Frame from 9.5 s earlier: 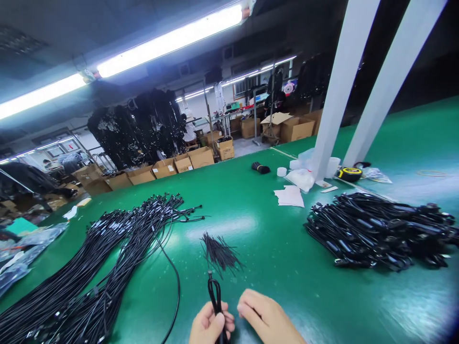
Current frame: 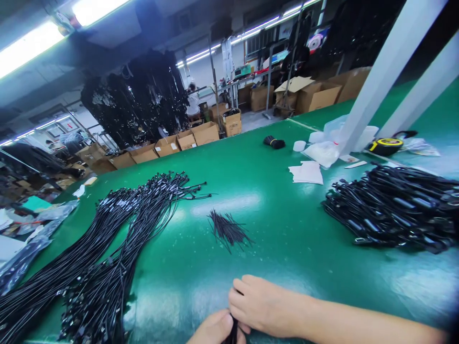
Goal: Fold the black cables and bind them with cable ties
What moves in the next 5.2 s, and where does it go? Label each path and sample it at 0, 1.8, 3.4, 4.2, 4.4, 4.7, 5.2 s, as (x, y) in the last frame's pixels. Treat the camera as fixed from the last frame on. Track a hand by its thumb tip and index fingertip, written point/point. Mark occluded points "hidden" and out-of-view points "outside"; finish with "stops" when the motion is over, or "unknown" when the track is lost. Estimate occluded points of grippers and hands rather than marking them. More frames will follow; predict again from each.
black cable: (232, 331) (230, 294) (232, 296) (244, 312) (233, 297) (218, 277) (226, 281)
thin black cable tie: hidden hidden hidden hidden hidden (250, 238) (225, 289)
right hand: (240, 312)/(243, 311) (227, 275)/(224, 255) (250, 277)/(233, 282) (246, 308)/(251, 298) (249, 240)/(249, 240) (257, 242)/(255, 246) (236, 295)/(231, 297)

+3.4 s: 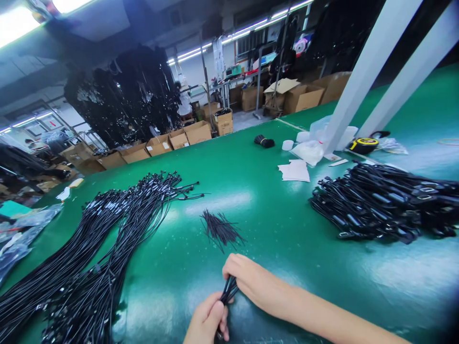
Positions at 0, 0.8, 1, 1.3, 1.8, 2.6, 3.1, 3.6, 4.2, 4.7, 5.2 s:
black cable: (225, 298) (237, 314) (226, 299) (211, 279) (219, 284) (233, 276) (219, 277) (209, 302) (210, 301) (214, 299) (227, 302)
thin black cable tie: hidden hidden hidden (245, 241) (220, 289) hidden hidden hidden (221, 293) (232, 220) (222, 196)
right hand: (242, 279)/(226, 284) (239, 310)/(243, 299) (242, 240)/(241, 240) (249, 242)/(248, 246) (229, 298)/(224, 300) (233, 301)/(223, 295) (218, 271)/(228, 288) (220, 285)/(226, 303) (225, 300)/(232, 305) (238, 230)/(232, 229) (225, 272)/(224, 267)

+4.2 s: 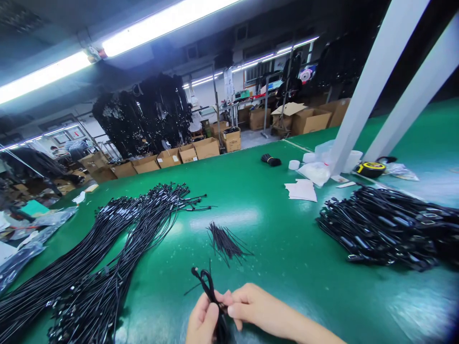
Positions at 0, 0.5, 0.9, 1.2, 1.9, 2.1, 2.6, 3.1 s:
black cable: (215, 306) (220, 305) (234, 306) (229, 301) (335, 241) (321, 244) stops
thin black cable tie: (224, 307) (238, 233) (229, 209) stops
thin black cable tie: (194, 288) (194, 288) (194, 288) (194, 288) (194, 288) (198, 285) (207, 261) (207, 261)
left hand: (215, 302)/(221, 298) (222, 309)/(228, 308) (234, 315)/(241, 307) (228, 307)/(234, 309) (190, 293)/(192, 289) (193, 286)/(198, 288) (125, 253)/(122, 246) (122, 255)/(128, 255)
right hand: (229, 306)/(237, 312) (243, 240)/(238, 239) (230, 279)/(229, 275) (240, 283)/(232, 265) (331, 254)/(322, 244) (317, 255)/(312, 244) unknown

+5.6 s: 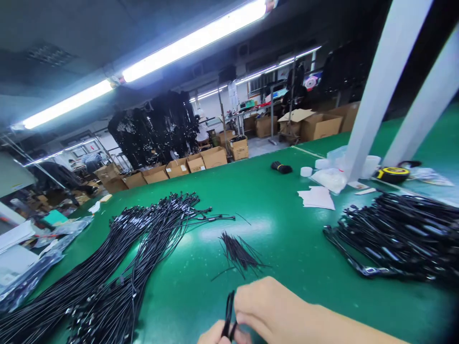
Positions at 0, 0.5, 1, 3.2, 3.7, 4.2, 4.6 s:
black cable: (229, 317) (233, 308) (247, 343) outside outside (268, 340) (221, 308)
right hand: (247, 319)/(252, 337) (240, 276)/(244, 301) (230, 285)/(233, 301) (235, 276)/(233, 293) (239, 274)/(236, 292) (234, 277)/(234, 294) (242, 333)/(231, 326)

